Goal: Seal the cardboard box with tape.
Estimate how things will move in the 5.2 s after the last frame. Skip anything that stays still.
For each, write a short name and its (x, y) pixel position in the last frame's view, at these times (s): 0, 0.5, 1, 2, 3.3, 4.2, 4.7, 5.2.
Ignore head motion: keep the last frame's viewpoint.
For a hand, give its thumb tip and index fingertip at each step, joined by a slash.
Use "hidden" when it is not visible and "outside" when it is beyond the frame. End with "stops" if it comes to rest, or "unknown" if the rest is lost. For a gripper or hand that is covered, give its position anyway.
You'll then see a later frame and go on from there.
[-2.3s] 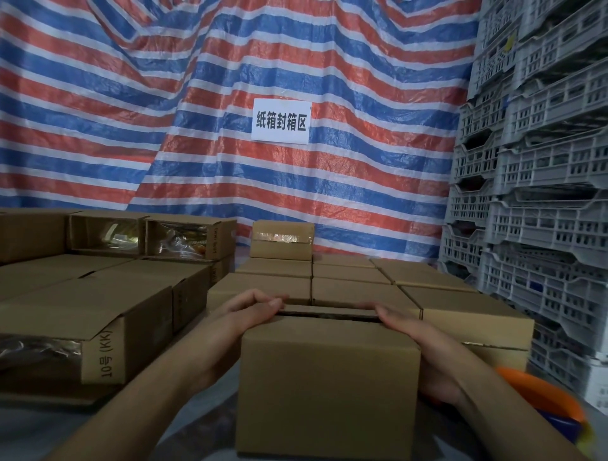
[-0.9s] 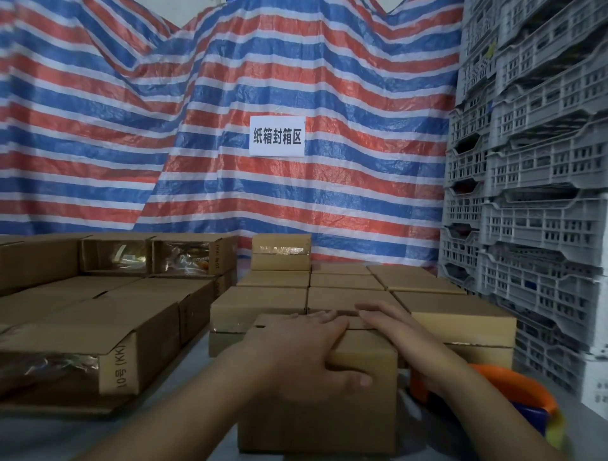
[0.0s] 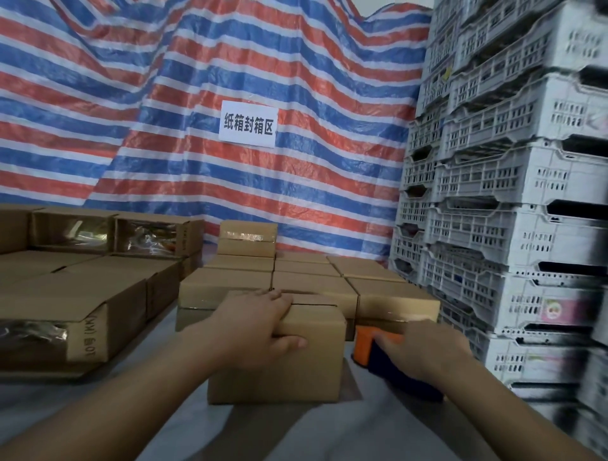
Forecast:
orange and blue tape dispenser: (404, 364) (387, 274) (306, 258) (301, 260) (297, 268) (280, 282) stops
left hand: (306, 339)/(296, 293) (314, 320)/(296, 295) (266, 267)/(276, 270) (257, 254)/(262, 255) (232, 280)/(216, 268) (221, 304)/(211, 297) (198, 306)/(202, 305) (259, 313)/(251, 286)
right hand: (372, 329)/(404, 348) (387, 254)/(390, 283) (292, 214)/(296, 243) (291, 214)/(291, 236) (271, 233)/(283, 251) (243, 250)/(264, 265) stops

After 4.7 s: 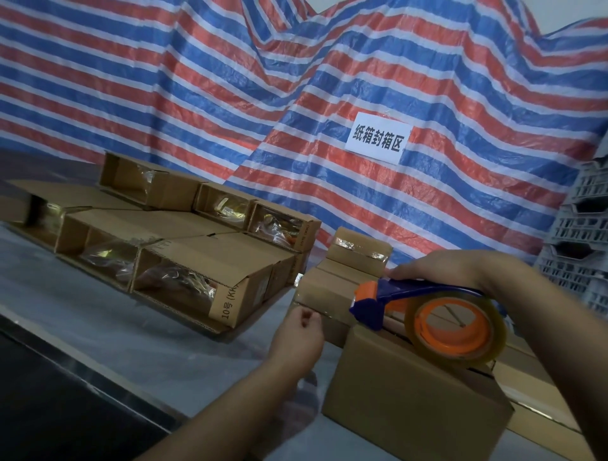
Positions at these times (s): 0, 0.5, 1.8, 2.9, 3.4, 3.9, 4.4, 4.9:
orange and blue tape dispenser: (437, 318) (437, 317) (516, 325) (577, 371) outside outside outside outside
left hand: (322, 309)/(324, 309) (401, 346)/(389, 311) (401, 354)/(385, 308) (439, 387)/(413, 306) (457, 408)/(434, 335) (545, 445)/(511, 362) (525, 439)/(508, 363) (524, 435)/(510, 365)
right hand: (384, 268)/(394, 288) (385, 268)/(396, 289) (436, 273)/(453, 298) (474, 317)/(508, 342) (540, 319)/(564, 352) (527, 344)/(572, 377) (573, 366)/outside (554, 397)/outside

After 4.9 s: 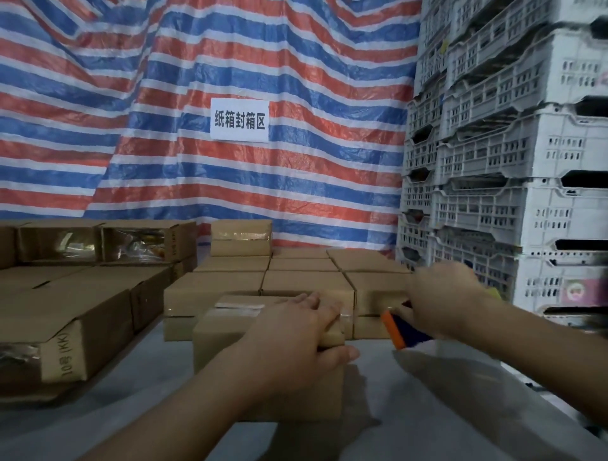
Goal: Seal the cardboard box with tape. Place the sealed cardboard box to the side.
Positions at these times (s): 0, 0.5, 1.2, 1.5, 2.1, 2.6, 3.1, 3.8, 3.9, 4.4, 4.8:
brown cardboard box: (270, 359) (271, 358) (272, 360) (268, 361) (272, 359) (266, 359) (311, 186) (308, 222) (306, 228) (304, 240) (300, 238)
orange and blue tape dispenser: (427, 323) (421, 368) (439, 376) stops
left hand: (355, 346)/(345, 292) (355, 345)/(345, 293) (328, 326)/(330, 309) (267, 276)/(275, 299) (209, 302)/(212, 298) (215, 320)/(216, 308) (285, 156)/(276, 169) (287, 209)/(286, 216) (286, 215)/(283, 222) (300, 211)/(281, 215) (297, 234)/(288, 219)
right hand: (385, 301)/(421, 304) (392, 337)/(440, 367) (302, 267)/(301, 257) (302, 273)/(299, 261) (331, 299)/(333, 302) (307, 328)/(322, 293) (339, 156)/(341, 180) (318, 208)/(318, 217) (313, 213)/(316, 226) (316, 212)/(321, 231) (312, 240)/(319, 234)

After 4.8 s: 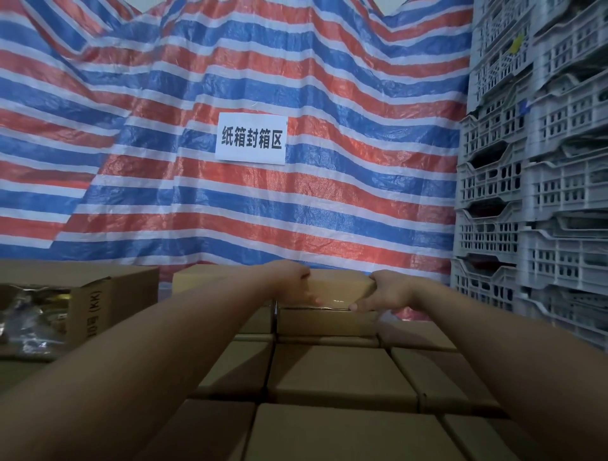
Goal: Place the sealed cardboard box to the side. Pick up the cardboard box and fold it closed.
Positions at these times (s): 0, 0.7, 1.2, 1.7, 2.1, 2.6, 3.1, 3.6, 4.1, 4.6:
left hand: (324, 299)/(309, 269) (270, 240)/(249, 260) unknown
right hand: (350, 309)/(359, 296) (391, 254)/(411, 267) unknown

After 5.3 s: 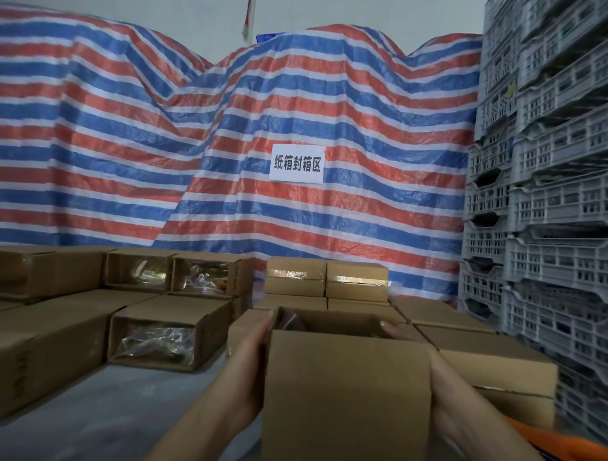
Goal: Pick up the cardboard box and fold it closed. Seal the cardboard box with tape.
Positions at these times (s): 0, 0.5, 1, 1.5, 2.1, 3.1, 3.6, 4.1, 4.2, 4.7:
orange and blue tape dispenser: (556, 445) (556, 445) (556, 445) (556, 445) (556, 445) (556, 445) (556, 445) (556, 445) (556, 445) outside
brown cardboard box with printed flap: (347, 392) (351, 396) (348, 397) (345, 401) (347, 401) (338, 415) (336, 409) (335, 415) stops
left hand: (275, 309)/(305, 325) (277, 308)/(308, 337) (303, 349)/(311, 364) (298, 350)/(295, 336) (301, 342)/(309, 340) (296, 343)/(294, 342) (293, 340)/(293, 345) (375, 379)/(362, 338) stops
right hand: (375, 331)/(363, 348) (373, 351)/(360, 309) (376, 329)/(363, 311) (384, 350)/(381, 363) (385, 349)/(376, 361) (378, 350)/(378, 315) (375, 347)/(365, 342) (377, 343)/(371, 336) (411, 331)/(412, 337) (508, 453)/outside

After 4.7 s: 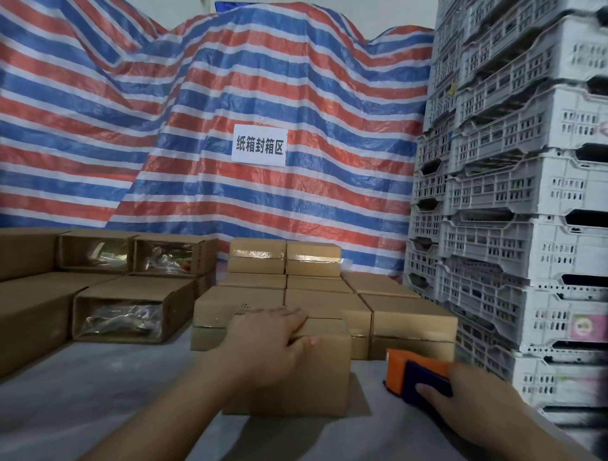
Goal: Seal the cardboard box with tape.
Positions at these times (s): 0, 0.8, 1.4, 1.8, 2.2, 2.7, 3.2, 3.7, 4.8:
orange and blue tape dispenser: (437, 385) (319, 276) (314, 275) (329, 283) (315, 288) (305, 290) stops
left hand: (318, 334)/(309, 304) (255, 253)/(289, 282) (264, 258)/(272, 255) (242, 295)/(244, 291) (218, 291)/(223, 305) (216, 306)/(216, 313) (220, 327)/(219, 333) (234, 328)/(235, 337) (242, 312)/(251, 306)
right hand: (412, 379)/(438, 390) (304, 236)/(304, 257) (301, 237)/(302, 251) (298, 249)/(307, 263) (274, 254)/(286, 272) (264, 262)/(281, 278) (260, 265)/(277, 280) stops

